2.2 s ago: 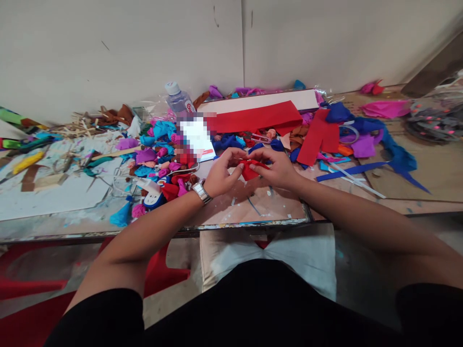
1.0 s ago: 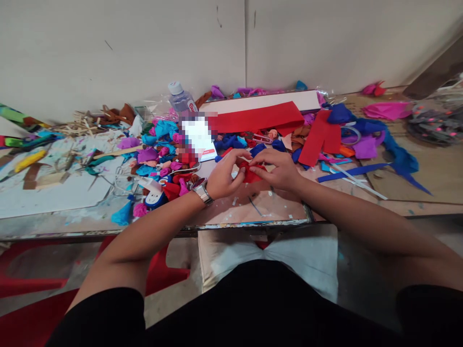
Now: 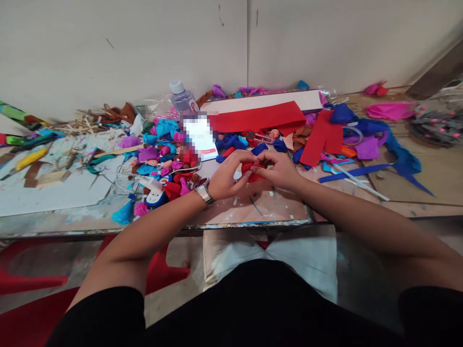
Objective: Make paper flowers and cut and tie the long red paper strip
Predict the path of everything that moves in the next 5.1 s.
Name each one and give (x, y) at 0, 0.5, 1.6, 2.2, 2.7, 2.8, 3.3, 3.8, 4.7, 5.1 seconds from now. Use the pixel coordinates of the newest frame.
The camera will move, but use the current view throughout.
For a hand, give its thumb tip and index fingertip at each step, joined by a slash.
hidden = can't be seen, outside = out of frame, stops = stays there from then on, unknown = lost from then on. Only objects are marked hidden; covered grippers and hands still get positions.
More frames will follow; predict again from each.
red crepe paper flower: (251, 172) (250, 170) (250, 171) (250, 172) (250, 171) (250, 171) (249, 170) (248, 170) (251, 157) (253, 155)
left hand: (251, 172)/(258, 161) (248, 168)/(253, 157) (253, 172)/(252, 159) (250, 164)/(247, 156) (249, 167)/(250, 158) (250, 168)/(250, 158) (250, 169)/(252, 159) (251, 171)/(253, 152) (252, 162)/(243, 167) (252, 161)/(244, 166)
right hand: (248, 168)/(254, 167) (251, 168)/(254, 166) (252, 166)/(255, 166) (253, 166)/(251, 163) (252, 165)/(254, 165) (252, 165)/(254, 165) (249, 166)/(251, 164) (248, 171)/(242, 164) (253, 163)/(254, 149) (256, 158)/(255, 148)

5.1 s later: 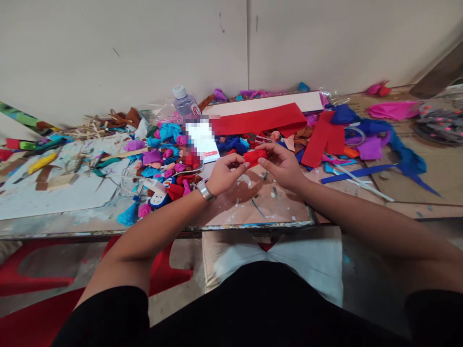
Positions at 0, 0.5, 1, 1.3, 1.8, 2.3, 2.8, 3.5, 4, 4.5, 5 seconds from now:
red crepe paper flower: (254, 157) (254, 155) (252, 159) (250, 162) (249, 162) (252, 162) (252, 166) (252, 167) (253, 163) stops
left hand: (253, 163)/(245, 168) (250, 161)/(243, 165) (245, 157)/(241, 163) (243, 159)/(239, 164) (241, 158)/(239, 164) (244, 165)/(241, 166) (255, 174)/(257, 168) (257, 175)/(254, 179) (255, 169)/(254, 172) (256, 170)/(254, 173) (252, 167)/(249, 173)
right hand: (257, 160)/(256, 150) (256, 160)/(255, 149) (256, 163)/(254, 153) (254, 171)/(249, 159) (254, 171)/(248, 160) (256, 166)/(253, 155) (254, 169)/(251, 157) (250, 177)/(248, 161) (250, 169)/(250, 164) (250, 170)/(251, 167) (248, 172)/(248, 168)

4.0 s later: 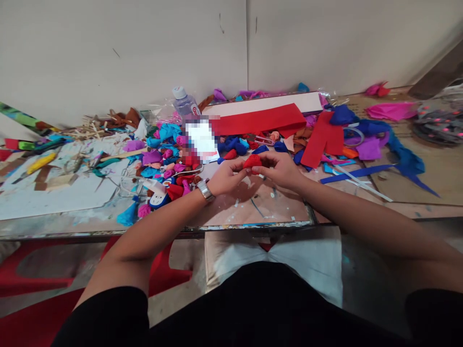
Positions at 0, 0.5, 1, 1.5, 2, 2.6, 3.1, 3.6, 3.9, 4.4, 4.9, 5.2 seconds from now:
red crepe paper flower: (252, 163) (253, 162) (251, 161) (244, 154) (252, 149) (255, 146) (257, 147) (254, 147) (255, 148) (260, 150) stops
left hand: (254, 169)/(254, 172) (255, 170)/(254, 173) (252, 167)/(249, 173) (243, 163)/(242, 166) (248, 166)/(246, 159) (255, 151)/(253, 147) (256, 148)/(251, 153) (254, 149)/(249, 156) (256, 152)/(256, 157) (258, 154)/(259, 161) (258, 154)/(259, 162) (260, 157)/(263, 160)
right hand: (250, 169)/(250, 164) (249, 170)/(251, 167) (248, 172)/(248, 168) (243, 159)/(242, 158) (250, 152)/(249, 152) (253, 149)/(251, 148) (253, 153)/(251, 152) (253, 152)/(257, 159) (255, 151)/(258, 158) (258, 153)/(259, 158) (260, 154)/(263, 161) (261, 153)/(263, 161)

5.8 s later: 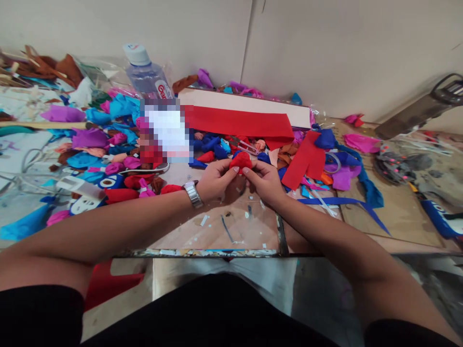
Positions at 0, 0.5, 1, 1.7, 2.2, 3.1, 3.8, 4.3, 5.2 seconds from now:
red crepe paper flower: (241, 162) (237, 160) (238, 163) (240, 168) (243, 166) (247, 170) (245, 174) (243, 175) (241, 175)
right hand: (242, 169)/(244, 171) (244, 174)/(238, 173) (242, 174)/(239, 172) (238, 176)/(245, 157) (241, 171)/(247, 158) (236, 179)/(240, 164) (243, 169)/(244, 167) stops

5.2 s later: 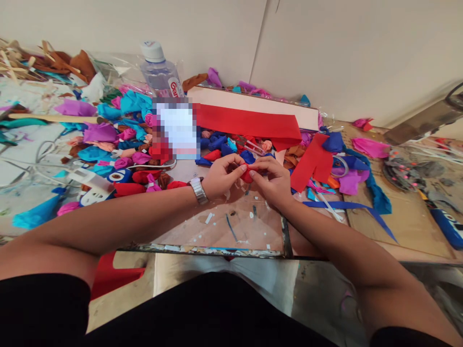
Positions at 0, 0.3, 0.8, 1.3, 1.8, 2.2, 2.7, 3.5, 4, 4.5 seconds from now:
left hand: (252, 167)/(244, 169) (252, 166)/(246, 168) (252, 169)/(247, 167) (254, 177)/(250, 167) (246, 177)/(248, 173) (246, 180)/(247, 178) (251, 179)/(251, 176) (251, 175)/(251, 174) (253, 179)/(251, 174) (251, 179)/(249, 176)

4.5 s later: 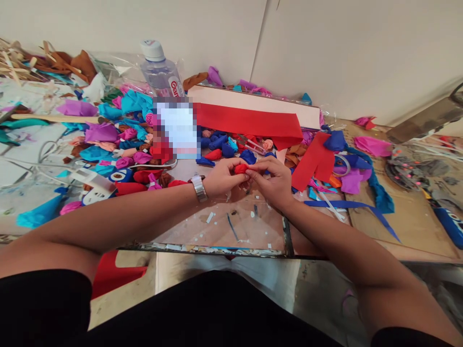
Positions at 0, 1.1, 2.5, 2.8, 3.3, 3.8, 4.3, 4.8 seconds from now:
left hand: (252, 178)/(250, 175) (252, 177)/(248, 176) (255, 169)/(249, 173) (250, 164)/(248, 171) stops

